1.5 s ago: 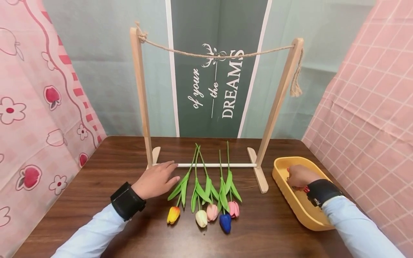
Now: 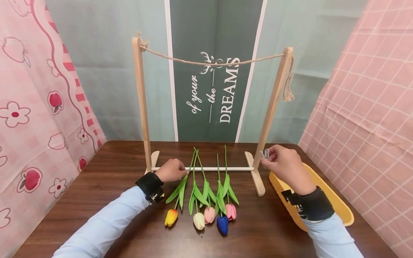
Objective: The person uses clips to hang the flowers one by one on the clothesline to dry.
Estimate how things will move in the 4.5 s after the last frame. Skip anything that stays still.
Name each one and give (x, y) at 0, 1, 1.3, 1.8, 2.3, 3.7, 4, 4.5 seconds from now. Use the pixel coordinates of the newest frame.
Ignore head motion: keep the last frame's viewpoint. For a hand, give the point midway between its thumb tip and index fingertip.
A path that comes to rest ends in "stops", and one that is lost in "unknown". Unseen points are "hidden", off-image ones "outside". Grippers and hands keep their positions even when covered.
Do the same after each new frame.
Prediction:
orange-yellow tulip: (185, 181) (182, 182) (181, 181) (179, 177) (181, 168) (173, 129) (171, 123) (169, 118)
gray clothespin: (265, 154) (246, 150) (246, 148) (246, 148) (245, 146) (210, 85) (197, 67) (181, 46)
left hand: (188, 178) (187, 177) (185, 175) (183, 171) (187, 162) (180, 130) (177, 123) (175, 118)
right hand: (271, 160) (250, 155) (250, 153) (250, 153) (249, 148) (214, 87) (200, 66) (185, 40)

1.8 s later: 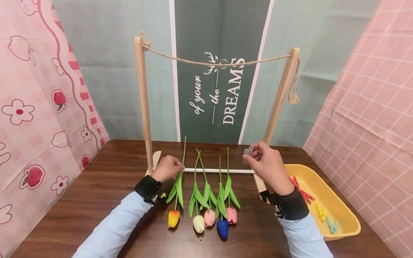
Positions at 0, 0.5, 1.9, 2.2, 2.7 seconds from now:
orange-yellow tulip: (180, 178) (182, 170) (175, 130) (172, 124) (171, 118)
gray clothespin: (248, 150) (248, 148) (212, 86) (199, 67) (184, 45)
left hand: (184, 172) (189, 164) (181, 131) (179, 124) (177, 118)
right hand: (253, 155) (252, 151) (217, 87) (203, 66) (187, 39)

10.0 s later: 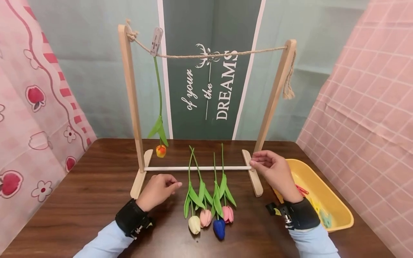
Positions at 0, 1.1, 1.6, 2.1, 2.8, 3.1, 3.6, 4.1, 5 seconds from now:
red clothespin: (289, 177) (289, 177) (289, 177) (289, 179) (288, 178) (288, 178) (297, 173) (301, 158) (271, 155)
right hand: (257, 161) (294, 166) (293, 179) (291, 179) (291, 178) (293, 179) (300, 172) (303, 160) (274, 154)

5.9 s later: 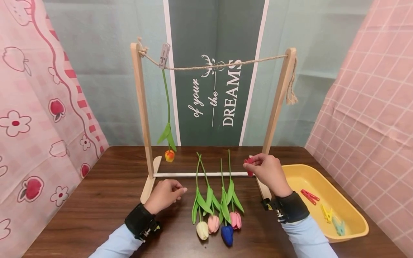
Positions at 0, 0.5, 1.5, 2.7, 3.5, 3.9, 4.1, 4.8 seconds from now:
white tulip: (197, 192) (197, 192) (198, 192) (192, 186) (191, 167) (189, 149) (188, 144) (181, 134)
red clothespin: (250, 166) (245, 167) (243, 169) (240, 171) (240, 168) (238, 160) (239, 150) (214, 115)
left hand: (188, 193) (195, 195) (202, 195) (197, 189) (196, 170) (195, 153) (193, 148) (186, 136)
right hand: (253, 166) (248, 169) (245, 171) (243, 173) (244, 170) (242, 162) (241, 153) (217, 114)

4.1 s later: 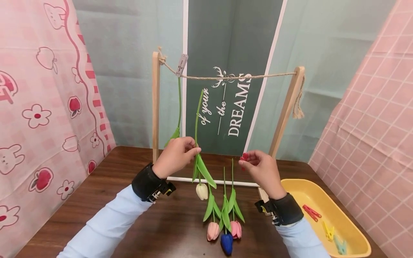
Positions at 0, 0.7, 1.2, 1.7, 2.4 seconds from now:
white tulip: (197, 148) (191, 138) (189, 135) stops
red clothespin: (245, 158) (225, 122) (212, 92) (204, 73) (196, 69)
left hand: (202, 153) (196, 140) (193, 137) stops
right hand: (247, 161) (228, 122) (216, 86) (208, 64) (201, 61)

